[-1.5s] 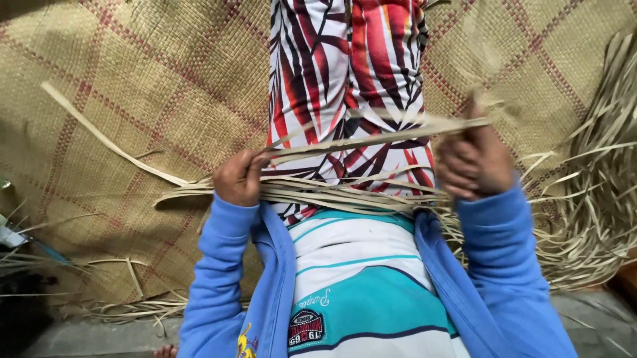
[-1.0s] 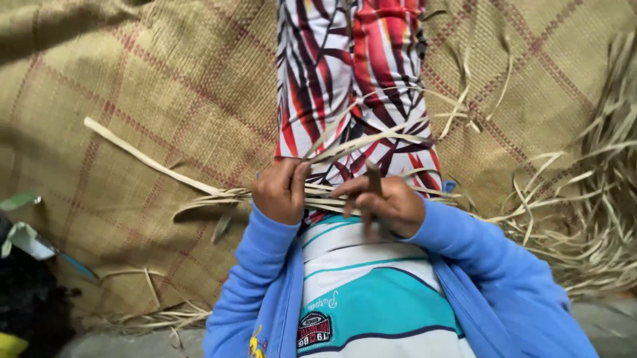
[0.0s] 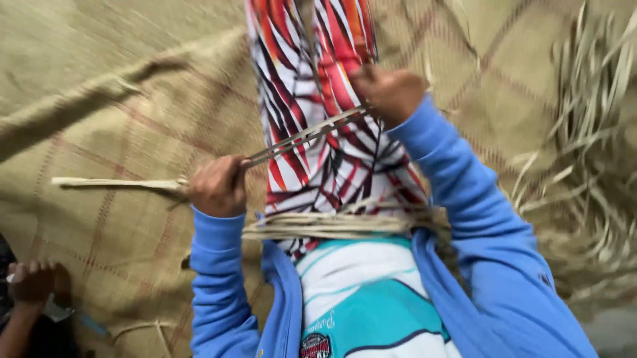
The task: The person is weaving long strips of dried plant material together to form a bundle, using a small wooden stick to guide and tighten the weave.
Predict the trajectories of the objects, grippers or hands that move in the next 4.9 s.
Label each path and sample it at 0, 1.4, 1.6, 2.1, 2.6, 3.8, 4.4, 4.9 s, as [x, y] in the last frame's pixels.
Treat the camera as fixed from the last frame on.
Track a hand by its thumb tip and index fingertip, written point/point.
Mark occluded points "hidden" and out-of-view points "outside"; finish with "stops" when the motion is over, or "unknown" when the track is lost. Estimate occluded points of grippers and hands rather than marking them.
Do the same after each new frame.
small wooden stick: [372, 92] [344, 70] [443, 29] outside [439, 4] [320, 122] outside [338, 122]
long split dried leaf strips: [244, 165] [310, 96] [301, 92] [267, 91] [296, 84] [304, 135] [291, 137] [300, 133]
left hand: [248, 160]/[244, 165] [328, 100]/[321, 103] [301, 101]/[298, 99] [258, 96]/[258, 97] [295, 91]/[295, 94] [312, 135]/[311, 133] [293, 136]/[293, 136] [306, 133]/[310, 136]
right hand: [358, 89]/[356, 83] [334, 63]/[338, 44] [426, 11]/outside outside outside [306, 119]/[327, 127] outside/[495, 16] [319, 116]/[315, 119]

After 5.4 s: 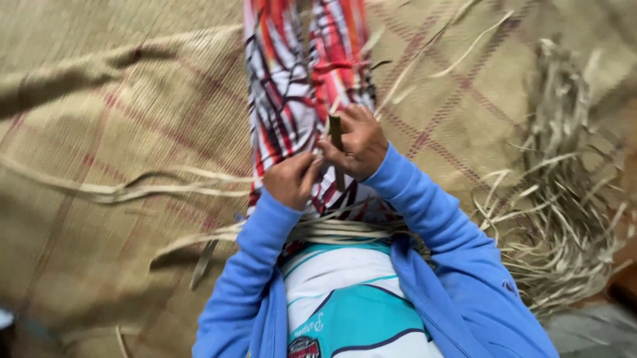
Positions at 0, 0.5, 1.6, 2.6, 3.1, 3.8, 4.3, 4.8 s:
small wooden stick: [337, 151] hidden [332, 148] [443, 90] [417, 112] [323, 160] [418, 88] [392, 146]
long split dried leaf strips: [317, 159] [295, 154] [321, 171] [260, 197] [292, 175] [310, 180] [273, 212] [331, 183]
left hand: [318, 160]/[315, 165] [299, 152]/[301, 164] [330, 175]/[323, 181] [275, 202]/[280, 206] [302, 175]/[305, 184] [318, 180]/[315, 188] [292, 216]/[297, 223] [334, 183]/[336, 198]
right hand: [322, 135]/[337, 141] outside/[482, 14] [315, 144]/[326, 156] [442, 71]/[432, 73] [403, 107]/[408, 110] [313, 158]/[327, 173] [411, 73]/[415, 100] [381, 139]/[371, 153]

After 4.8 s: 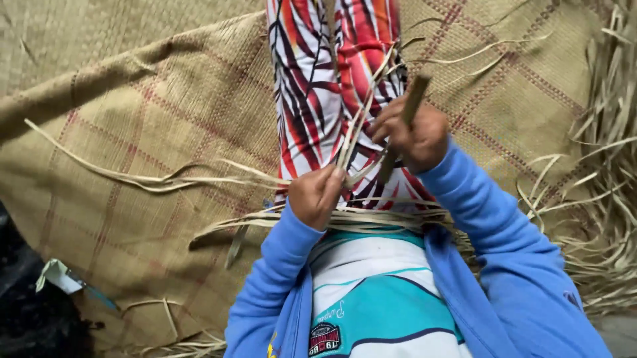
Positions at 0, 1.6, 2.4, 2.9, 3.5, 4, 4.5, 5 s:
small wooden stick: [403, 127] [324, 159] [406, 46] [352, 123] [386, 51] [343, 141] [356, 72] [410, 98]
long split dried leaf strips: [338, 171] [333, 186] [326, 209] [338, 191] [320, 225] [333, 187] [324, 203] [334, 183]
left hand: [340, 171]/[345, 185] [346, 188]/[332, 204] [338, 209]/[327, 229] [336, 197]/[328, 212] [329, 229]/[320, 246] [336, 194]/[330, 206] [333, 209]/[326, 223] [334, 185]/[330, 198]
right hand: [390, 121]/[381, 136] [317, 161]/[338, 165] [393, 42]/[415, 62] [342, 130]/[346, 139] [380, 38]/[398, 63] [329, 137]/[333, 139] [348, 50]/[365, 67] [401, 79]/[398, 104]

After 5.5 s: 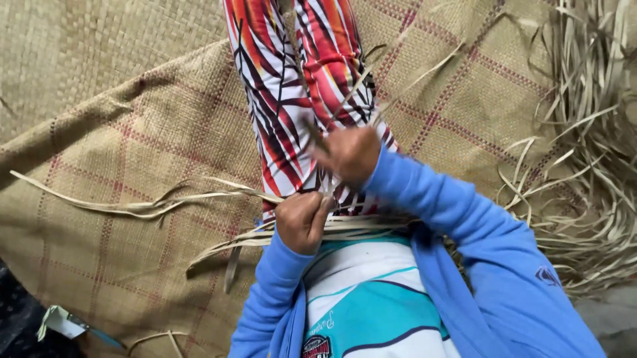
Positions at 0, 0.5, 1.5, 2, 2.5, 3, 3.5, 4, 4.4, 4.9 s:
small wooden stick: [323, 149] [413, 24] [385, 53] [318, 172] [350, 93] [360, 136] [326, 118] [451, 43] [338, 167] [429, 46]
long split dried leaf strips: [324, 195] [315, 228] [321, 237] [324, 202] [324, 222] [325, 198] [320, 186] [317, 196] [322, 184] [294, 202]
left hand: [331, 197]/[322, 219] [318, 228]/[311, 250] [326, 237]/[326, 251] [336, 201]/[321, 222] [330, 223]/[316, 243] [328, 202]/[317, 223] [322, 195]/[315, 217] [320, 201]/[317, 214] [325, 187]/[321, 200] [298, 202]/[303, 213]
right hand: [312, 148]/[338, 157] [399, 23]/[418, 40] [376, 43]/[392, 67] [306, 175]/[323, 178] [332, 77]/[360, 90] [350, 127]/[348, 140] [310, 118]/[336, 122] [435, 36]/[426, 51] [320, 165]/[333, 172] [415, 40]/[430, 51]

